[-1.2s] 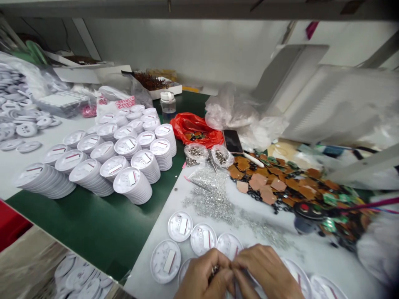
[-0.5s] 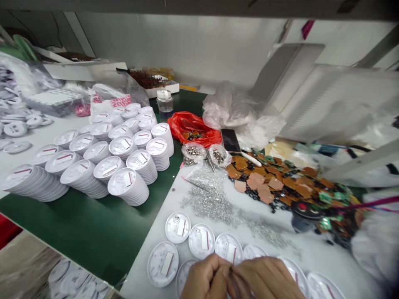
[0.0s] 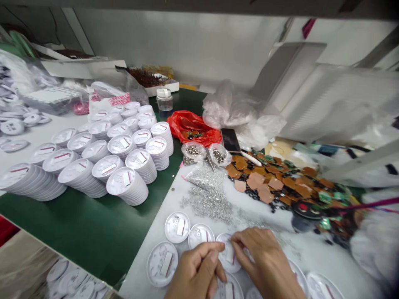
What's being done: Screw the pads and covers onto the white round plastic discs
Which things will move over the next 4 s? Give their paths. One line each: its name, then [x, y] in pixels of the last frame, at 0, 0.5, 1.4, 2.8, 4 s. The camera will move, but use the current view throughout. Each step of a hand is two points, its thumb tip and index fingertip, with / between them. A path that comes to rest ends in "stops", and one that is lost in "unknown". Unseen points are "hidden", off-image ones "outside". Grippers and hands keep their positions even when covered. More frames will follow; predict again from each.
left hand: [223, 247]/[228, 249] [210, 243]/[215, 245] [207, 245]/[214, 249] [212, 226]/[217, 228] [251, 253]/[252, 264]
right hand: [236, 240]/[235, 248] [233, 237]/[231, 246] [240, 242]/[231, 241] [243, 250]/[227, 244] [260, 266]/[252, 259]

